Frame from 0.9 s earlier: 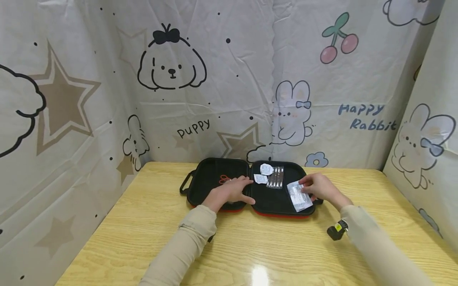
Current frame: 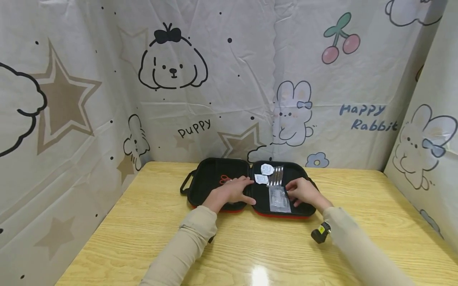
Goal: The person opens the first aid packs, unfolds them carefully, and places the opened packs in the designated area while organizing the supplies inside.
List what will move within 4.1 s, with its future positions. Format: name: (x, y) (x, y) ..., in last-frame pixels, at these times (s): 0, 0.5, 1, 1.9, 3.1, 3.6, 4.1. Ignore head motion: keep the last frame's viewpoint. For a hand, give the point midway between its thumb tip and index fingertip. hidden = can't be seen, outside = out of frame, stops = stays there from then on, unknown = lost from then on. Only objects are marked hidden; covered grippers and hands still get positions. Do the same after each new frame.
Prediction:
large white rectangular packet: (280, 199) (273, 198) (273, 199) (268, 200) stops
right hand: (285, 191) (283, 187) (283, 186) (279, 184) (284, 183) (282, 175) (281, 170)

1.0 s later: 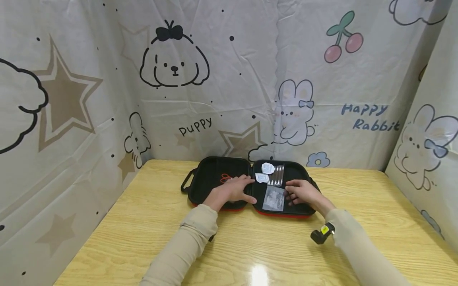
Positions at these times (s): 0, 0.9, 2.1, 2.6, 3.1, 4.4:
right hand: (284, 185) (280, 183) (285, 182) (283, 174) (282, 169) (284, 170)

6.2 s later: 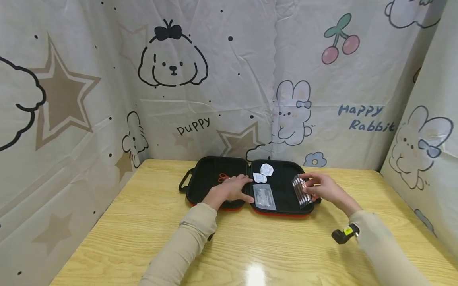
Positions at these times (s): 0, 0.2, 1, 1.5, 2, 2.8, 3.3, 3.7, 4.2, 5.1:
clear pack of cotton swabs: (302, 191) (299, 194) (297, 198) (292, 199) (287, 199) (278, 198) stops
right hand: (298, 182) (296, 186) (293, 193) (287, 194) (287, 190) (281, 191) (282, 182) (275, 175) (271, 171) (263, 176)

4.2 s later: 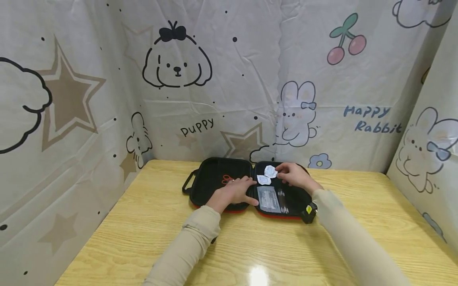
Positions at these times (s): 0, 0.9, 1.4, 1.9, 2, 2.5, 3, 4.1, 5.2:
small square white sachet: (264, 180) (263, 180) (263, 180) (264, 179) (266, 178) (277, 174) (291, 175) (296, 182) (278, 183)
right hand: (275, 172) (267, 178) (267, 180) (270, 177) (271, 177) (281, 172) (294, 173) (300, 181) (284, 181)

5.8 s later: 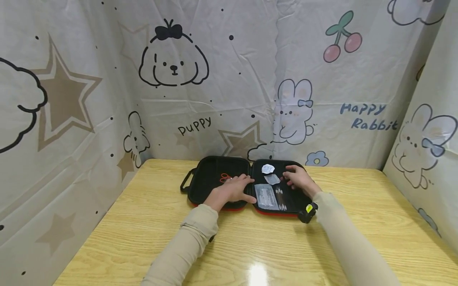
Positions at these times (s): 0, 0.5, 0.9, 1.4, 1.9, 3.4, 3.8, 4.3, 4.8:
small rounded white sachet: (268, 168) (268, 168) (268, 168) (268, 168) (268, 168) (267, 172) (268, 173) (277, 166) (291, 167)
right hand: (283, 170) (278, 170) (283, 170) (281, 166) (275, 164) (268, 169) (271, 169) (279, 162) (293, 164)

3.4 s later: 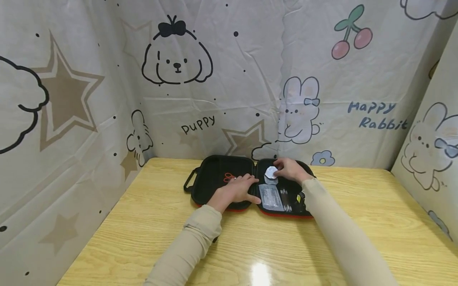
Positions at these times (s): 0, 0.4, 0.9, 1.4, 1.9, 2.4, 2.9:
small rounded white sachet: (271, 172) (273, 173) (282, 166) (297, 167) (299, 175) (297, 179) (286, 180)
right hand: (272, 169) (275, 169) (284, 162) (298, 164) (301, 170) (298, 175) (291, 176)

